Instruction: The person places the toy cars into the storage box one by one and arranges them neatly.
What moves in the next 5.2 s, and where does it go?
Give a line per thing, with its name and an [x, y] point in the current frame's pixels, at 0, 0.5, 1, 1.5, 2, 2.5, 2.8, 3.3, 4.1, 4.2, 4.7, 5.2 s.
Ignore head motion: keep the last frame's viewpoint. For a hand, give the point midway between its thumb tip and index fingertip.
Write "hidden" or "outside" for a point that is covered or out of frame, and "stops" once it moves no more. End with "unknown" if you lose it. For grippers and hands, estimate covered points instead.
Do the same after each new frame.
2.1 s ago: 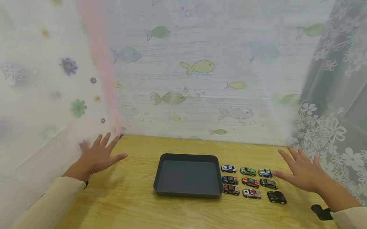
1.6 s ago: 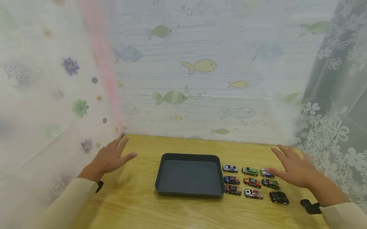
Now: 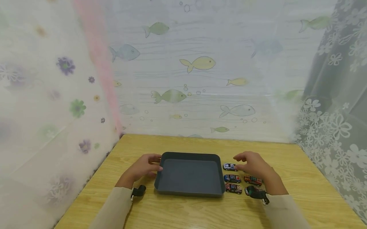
white and blue toy car: [230, 167] [230, 167] [230, 167] [229, 166] [229, 161] [221, 156] [212, 155] [198, 156] [182, 160] [181, 161] [176, 161] [173, 161]
right hand: [232, 163] [230, 167] [231, 167] [231, 167] [230, 163] [222, 157] [214, 156] [199, 157] [184, 162] [182, 162] [177, 163] [174, 163]

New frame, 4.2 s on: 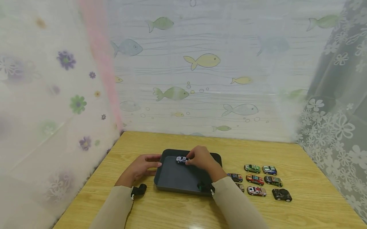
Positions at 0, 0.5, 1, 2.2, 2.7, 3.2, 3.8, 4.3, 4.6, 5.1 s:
white and blue toy car: [183, 160] [178, 160] stops
right hand: [184, 161] [179, 161] [176, 162] [195, 156] [216, 160] [227, 164] [228, 171] [229, 175] stops

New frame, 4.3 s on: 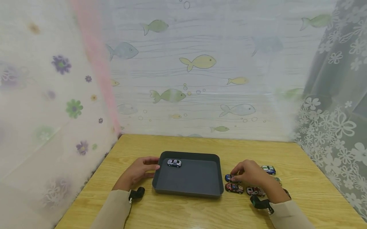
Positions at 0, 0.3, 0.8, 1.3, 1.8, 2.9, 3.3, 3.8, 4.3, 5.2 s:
dark blue and orange toy car: [232, 178] [232, 178] [232, 178] [232, 173] [228, 168] [207, 158] [199, 156] [185, 157] [176, 166] [173, 171]
right hand: [229, 178] [229, 179] [229, 178] [229, 173] [225, 168] [204, 159] [195, 156] [183, 158] [174, 166] [170, 169]

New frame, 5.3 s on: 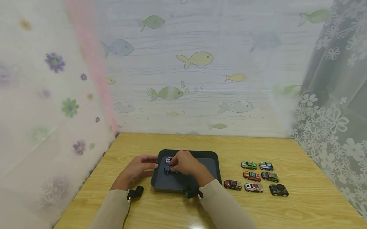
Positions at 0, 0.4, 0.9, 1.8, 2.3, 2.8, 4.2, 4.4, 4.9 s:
right hand: [168, 168] [168, 168] [168, 168] [172, 165] [189, 163] [211, 166] [230, 183] [230, 185] [231, 185]

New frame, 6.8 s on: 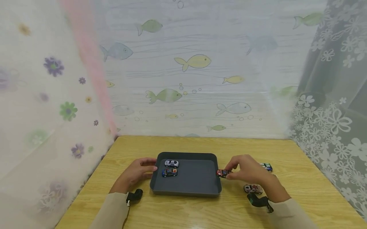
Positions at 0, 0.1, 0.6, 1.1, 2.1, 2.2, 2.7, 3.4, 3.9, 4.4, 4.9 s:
red and black toy car: [224, 174] [223, 172] [213, 170] [199, 167] [174, 171] [172, 173] [169, 181] [169, 183] stops
right hand: [224, 175] [222, 174] [212, 171] [199, 168] [174, 172] [173, 174] [168, 180] stops

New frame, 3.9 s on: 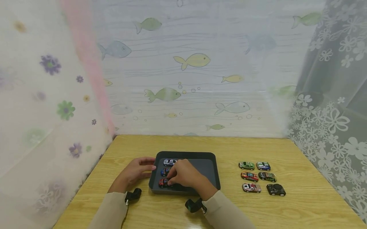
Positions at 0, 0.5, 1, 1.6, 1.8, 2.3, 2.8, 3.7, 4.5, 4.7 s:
right hand: [165, 181] [165, 181] [166, 178] [189, 166] [198, 165] [216, 158] [229, 154] [243, 159] [246, 165] [245, 165]

